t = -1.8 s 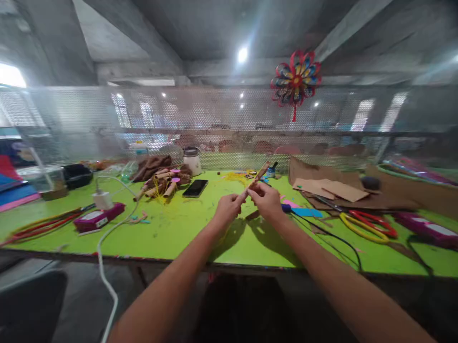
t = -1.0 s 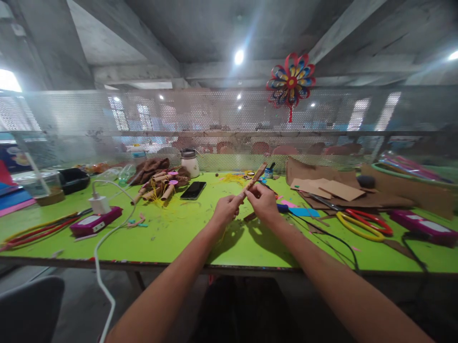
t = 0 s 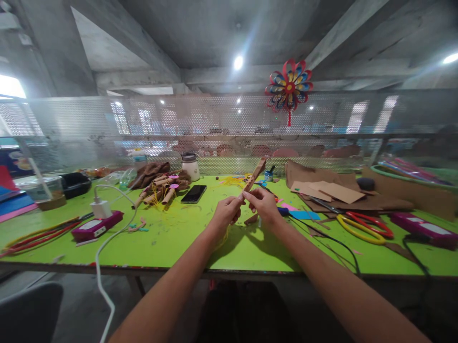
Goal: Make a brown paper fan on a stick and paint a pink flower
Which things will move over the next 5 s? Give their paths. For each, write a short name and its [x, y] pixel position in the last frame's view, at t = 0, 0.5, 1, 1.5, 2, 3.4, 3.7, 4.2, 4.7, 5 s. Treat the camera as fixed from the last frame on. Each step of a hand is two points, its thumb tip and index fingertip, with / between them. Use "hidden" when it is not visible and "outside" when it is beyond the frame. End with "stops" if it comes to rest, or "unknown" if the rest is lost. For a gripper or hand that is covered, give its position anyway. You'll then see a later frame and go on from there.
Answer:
brown paper stick with pleated fan top: [248, 187] [247, 188] [241, 185] [236, 190] [240, 187] [230, 188] [235, 187] stops
blue hot glue gun: [281, 211] [281, 211] hidden hidden hidden [271, 182] [264, 193] [262, 197] stops
left hand: [244, 195]/[243, 209] [241, 202]/[242, 202] [238, 200]/[238, 203] [238, 196]/[242, 197] [240, 197]/[247, 195] [236, 196]/[237, 196] [241, 199]/[241, 198] stops
right hand: [244, 192]/[250, 198] [249, 188]/[252, 192] [252, 187]/[255, 191] [248, 188]/[249, 194] [240, 185]/[241, 196] [264, 192]/[260, 196] [258, 199]/[260, 211] [253, 203]/[260, 216] stops

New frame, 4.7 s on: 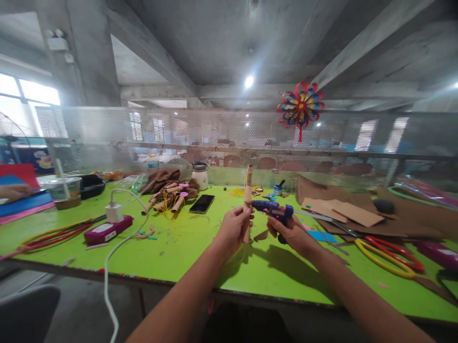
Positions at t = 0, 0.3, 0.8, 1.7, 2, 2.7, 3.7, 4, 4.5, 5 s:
blue hot glue gun: [276, 211] [275, 210] [275, 209] [273, 211] [273, 214] [273, 215] [281, 209] [279, 209] [280, 209] [285, 207]
right hand: [268, 217]/[275, 233] [267, 217]/[275, 232] [267, 216]/[274, 231] [264, 220]/[272, 232] [262, 224]/[263, 226] [262, 223]/[262, 226] [274, 213]/[276, 231] [270, 214]/[275, 232] [271, 213]/[276, 233] [279, 210]/[281, 225]

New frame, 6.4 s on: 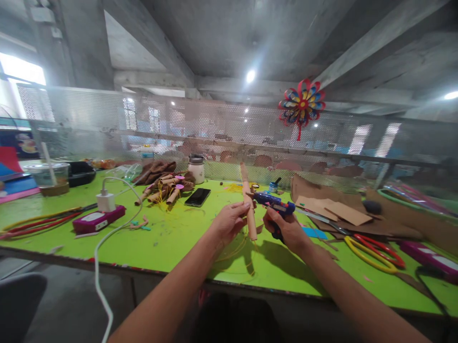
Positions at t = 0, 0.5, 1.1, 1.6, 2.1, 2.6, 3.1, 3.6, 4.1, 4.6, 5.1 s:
blue hot glue gun: [277, 205] [275, 205] [281, 203] [277, 205] [280, 204] [284, 204] [286, 204] [286, 206] [286, 205] [286, 205] [296, 197]
left hand: [254, 206]/[254, 207] [255, 206]/[255, 207] [253, 205]/[254, 206] [254, 205]/[254, 208] [252, 208]/[254, 211] [253, 213]/[256, 217] [250, 212]/[255, 214] [249, 211]/[254, 212] [248, 211]/[254, 211] [247, 210]/[254, 211] [246, 204]/[248, 205]
right hand: [267, 209]/[270, 227] [266, 210]/[270, 228] [271, 207]/[273, 225] [268, 210]/[273, 228] [271, 208]/[275, 226] [276, 210]/[284, 226] [278, 210]/[283, 226] [276, 213]/[280, 227] [277, 213]/[281, 226] [277, 211]/[278, 224] [286, 201]/[283, 212]

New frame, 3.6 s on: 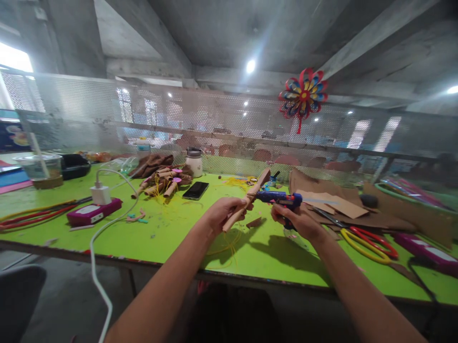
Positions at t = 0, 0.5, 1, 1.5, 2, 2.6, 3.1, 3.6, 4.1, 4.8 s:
brown paper stick with pleated fan top: [248, 200] [247, 201] [247, 200] [241, 191] [236, 196] [234, 196] [244, 201] [241, 200] [244, 201] [242, 204]
blue hot glue gun: [283, 199] [284, 198] [284, 198] [294, 190] [263, 206] [263, 214] stops
left hand: [246, 204]/[251, 205] [245, 204]/[252, 204] [245, 204]/[252, 204] [243, 197]/[245, 198] [240, 195]/[240, 195] [237, 194]/[240, 193] [246, 200]/[252, 197] stops
right hand: [274, 206]/[278, 220] [275, 206]/[278, 219] [275, 204]/[275, 217] [284, 194]/[281, 205] [260, 219]/[264, 214] [249, 188]/[250, 197] [252, 195]/[251, 197] [257, 192]/[254, 191] [257, 191]/[257, 194] [259, 189]/[262, 195]

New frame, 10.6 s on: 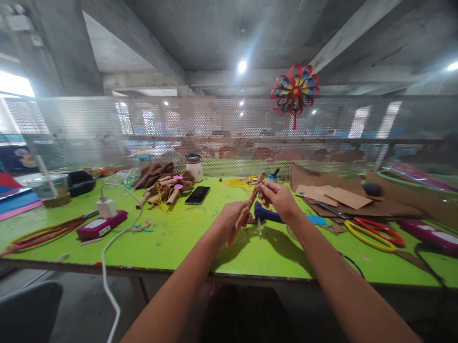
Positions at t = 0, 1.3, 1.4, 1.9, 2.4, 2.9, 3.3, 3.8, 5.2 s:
right hand: [259, 187]/[259, 191] [259, 187]/[258, 193] [259, 187]/[258, 192] [266, 184]/[264, 181] [268, 182]/[266, 180] [266, 189]/[261, 185] [265, 190]/[260, 187] [257, 196]/[251, 192] [262, 184]/[262, 192]

